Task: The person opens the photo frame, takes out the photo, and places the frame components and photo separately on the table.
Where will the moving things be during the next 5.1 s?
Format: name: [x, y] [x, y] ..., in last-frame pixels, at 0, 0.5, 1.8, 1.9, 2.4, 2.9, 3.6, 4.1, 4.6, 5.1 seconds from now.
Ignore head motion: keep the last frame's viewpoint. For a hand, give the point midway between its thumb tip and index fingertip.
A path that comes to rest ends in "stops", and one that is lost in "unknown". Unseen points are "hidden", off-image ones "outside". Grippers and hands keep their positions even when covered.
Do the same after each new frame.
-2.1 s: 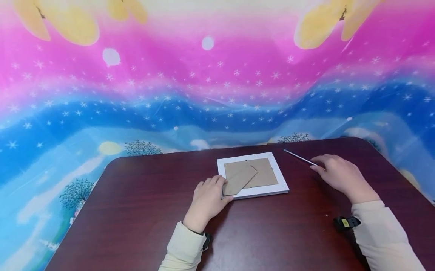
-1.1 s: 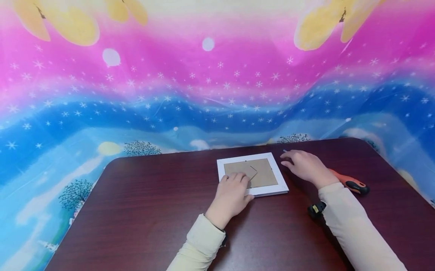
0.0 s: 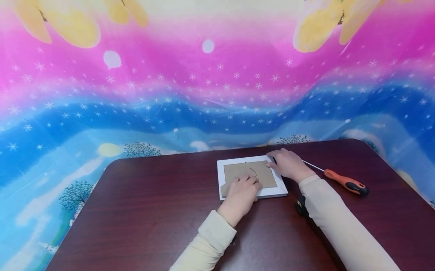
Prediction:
white picture frame: [251, 178] [247, 180] [242, 189] [242, 189] [237, 190] [232, 188] [227, 186] [228, 187] [230, 185] [232, 182]
brown backing board with stand: [250, 174] [247, 178] [242, 186] [242, 186] [237, 188] [232, 185] [227, 185] [227, 185] [229, 182] [231, 179]
left hand: [261, 193] [256, 197] [236, 201] [234, 201] [220, 194] [212, 190] [206, 192] [207, 201] [220, 200] [219, 201]
right hand: [270, 160] [271, 166] [272, 186] [272, 189] [267, 200] [262, 209] [251, 209] [252, 208] [254, 203] [254, 200]

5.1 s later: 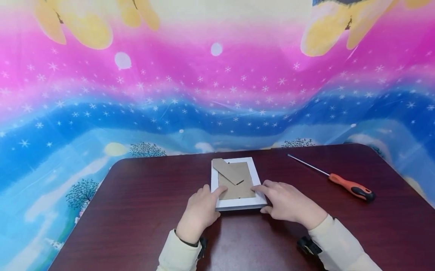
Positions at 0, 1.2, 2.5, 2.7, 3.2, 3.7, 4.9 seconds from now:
left hand: [224, 202] [221, 185] [229, 178] [227, 177] [227, 182] [227, 173] [222, 169]
right hand: [259, 202] [260, 187] [269, 181] [268, 180] [264, 177] [263, 172] [257, 167]

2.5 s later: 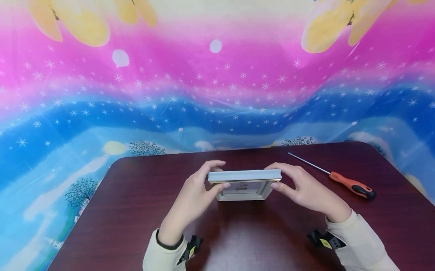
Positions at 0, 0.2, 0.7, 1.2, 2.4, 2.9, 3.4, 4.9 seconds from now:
white picture frame: [244, 184] [243, 184] [242, 181] [242, 177] [240, 181] [243, 184] [243, 185] [220, 183]
left hand: [229, 177] [227, 176] [227, 181] [226, 171] [222, 168] [223, 173] [222, 174] [202, 177]
right hand: [269, 180] [268, 179] [264, 176] [263, 171] [257, 166] [259, 172] [260, 171] [243, 175]

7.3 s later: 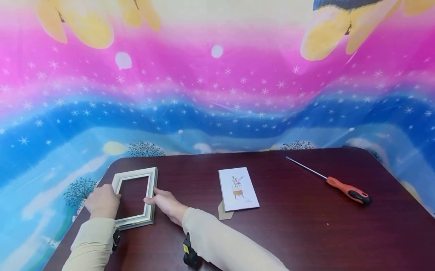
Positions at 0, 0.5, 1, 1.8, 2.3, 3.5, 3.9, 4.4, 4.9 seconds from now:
left hand: [115, 197] [116, 197] [125, 192] [171, 191] [195, 193] [209, 196] stops
right hand: [149, 194] [150, 197] [152, 204] [192, 214] [217, 207] [240, 199] [239, 204] stops

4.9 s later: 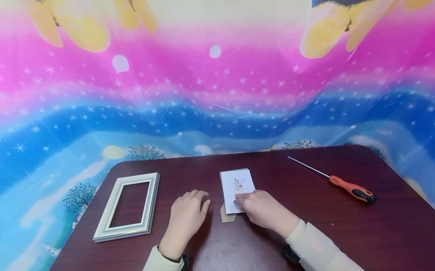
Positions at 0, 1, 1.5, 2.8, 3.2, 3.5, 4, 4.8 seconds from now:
photo of a potted plant: [239, 188] [238, 189] [238, 189] [241, 188] [237, 188] [232, 186] [218, 186] [239, 175]
clear cover sheet: [239, 188] [254, 185] [259, 188] stops
left hand: [211, 199] [211, 200] [211, 200] [206, 202] [206, 203] [206, 204] [206, 203] [204, 208]
right hand: [243, 206] [257, 205] [241, 204] [230, 207] [222, 201] [218, 196] [229, 177] [248, 166]

